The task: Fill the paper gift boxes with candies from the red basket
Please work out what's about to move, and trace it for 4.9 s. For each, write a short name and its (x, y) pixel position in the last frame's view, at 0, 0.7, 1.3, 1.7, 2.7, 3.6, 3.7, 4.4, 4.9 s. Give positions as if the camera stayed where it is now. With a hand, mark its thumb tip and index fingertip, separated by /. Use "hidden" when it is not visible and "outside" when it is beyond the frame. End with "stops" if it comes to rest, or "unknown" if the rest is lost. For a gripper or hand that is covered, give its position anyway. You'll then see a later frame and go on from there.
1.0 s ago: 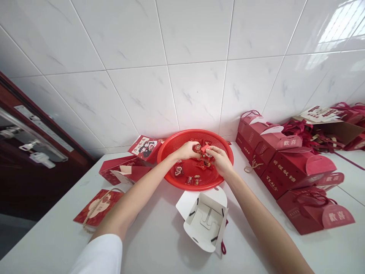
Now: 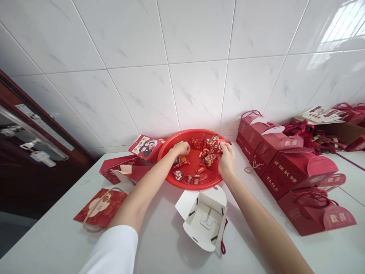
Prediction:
small red gift box with cord handles: (205, 220) (205, 220) (205, 223) (204, 224) (205, 227) (205, 231) (205, 230) (208, 239) (216, 258)
handful of red wrapped candies: (217, 146) (201, 175) (205, 228) (205, 228) hidden hidden hidden hidden hidden
left hand: (186, 156)/(188, 155) (194, 166)/(196, 163) (185, 202)/(188, 198) (187, 216)/(186, 211) (199, 228)/(191, 227) (199, 232)/(205, 211) (199, 232)/(205, 212) (204, 233)/(206, 212) outside/(227, 208)
right hand: (220, 142)/(220, 146) (207, 168)/(211, 174) unknown

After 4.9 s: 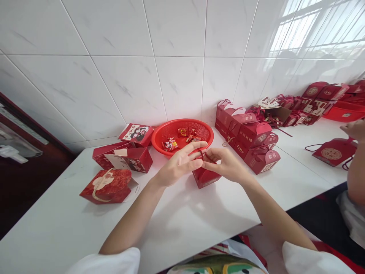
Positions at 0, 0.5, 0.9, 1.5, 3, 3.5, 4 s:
small red gift box with cord handles: (206, 172) (247, 151) (309, 145) (290, 150) hidden hidden hidden
left hand: (204, 160)/(210, 144) (198, 158)/(201, 150) (194, 153)/(195, 152) (198, 154)/(199, 155) unknown
right hand: (199, 162)/(206, 165) (277, 124)/(276, 128) (337, 112)/(341, 117) (302, 133)/(304, 135) (240, 162)/(239, 160) (228, 172)/(227, 174) (221, 174)/(220, 174)

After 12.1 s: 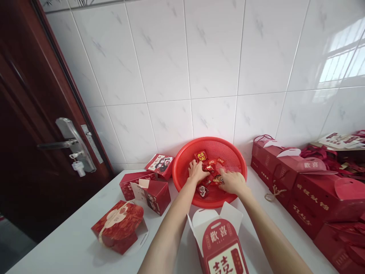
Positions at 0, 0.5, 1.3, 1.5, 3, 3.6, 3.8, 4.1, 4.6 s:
red gift box with double-happiness print: (218, 245) (218, 245) (218, 245) (218, 245) (218, 245) (223, 250) (226, 230) (222, 230) (219, 232)
red plastic basket: (210, 171) (210, 172) (212, 160) (213, 160) (209, 159) stops
bunch of assorted wrapped candies: (210, 173) (210, 171) (213, 161) (214, 162) (213, 177) stops
left hand: (210, 174)/(203, 166) (208, 170)/(204, 165) (210, 167)/(210, 165) (209, 166)/(209, 163) (211, 182)/(209, 189) (218, 227)/(224, 223) (215, 240)/(225, 250) (223, 251)/(217, 250) (212, 249)/(216, 218)
right hand: (221, 184)/(220, 172) (217, 184)/(219, 169) (216, 177)/(217, 171) (215, 177)/(217, 172) (226, 186)/(224, 186) (241, 194)/(233, 196) (238, 193)/(232, 190) (231, 218)/(220, 209) (236, 226)/(227, 211)

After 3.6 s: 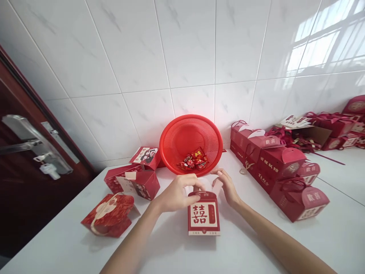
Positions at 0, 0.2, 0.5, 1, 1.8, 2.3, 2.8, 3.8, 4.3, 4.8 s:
red gift box with double-happiness print: (204, 212) (206, 200) (204, 200) (203, 203) (209, 211) stops
red plastic basket: (191, 146) (191, 146) (191, 146) (191, 146) (192, 145) (192, 145) (195, 152) (198, 159) stops
yellow and red candy packets: hidden hidden hidden hidden hidden hidden hidden (185, 170) (191, 160) (199, 148)
bunch of assorted wrapped candies: (194, 161) (194, 161) (194, 161) (194, 161) (198, 159) (199, 158) (199, 165) (200, 175) stops
left hand: (199, 197)/(204, 194) (197, 207)/(204, 212) (203, 213)/(199, 213) (195, 214)/(198, 192) (197, 167)/(198, 156) (196, 165)/(196, 157) (192, 176)/(193, 164) (190, 163)/(185, 164) (193, 150)/(189, 153) (193, 148)/(192, 148)
right hand: (218, 171)/(213, 174) (215, 170)/(211, 169) (210, 189)/(201, 184) (213, 194)/(208, 186) (199, 162)/(199, 158) (205, 154)/(202, 148) (209, 171)/(208, 165) (207, 164)/(207, 158) (197, 158)/(197, 154) (197, 150)/(195, 148)

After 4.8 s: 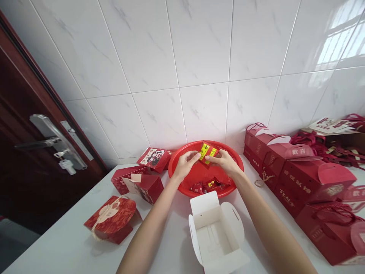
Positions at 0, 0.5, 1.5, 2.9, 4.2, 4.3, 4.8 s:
yellow and red candy packets: (208, 154) (207, 162) (197, 153) hidden hidden hidden hidden
left hand: (201, 154)/(201, 153) (202, 157)/(202, 157) (194, 148)/(196, 153) (214, 193)/(218, 185) (200, 190)/(208, 185) (200, 182)/(205, 180) (211, 158)/(210, 153)
right hand: (205, 158)/(204, 154) (207, 156)/(208, 153) (201, 156)/(198, 157) (215, 154)/(214, 153) (214, 160)/(213, 160) (214, 159)/(213, 159) (211, 164)/(209, 159)

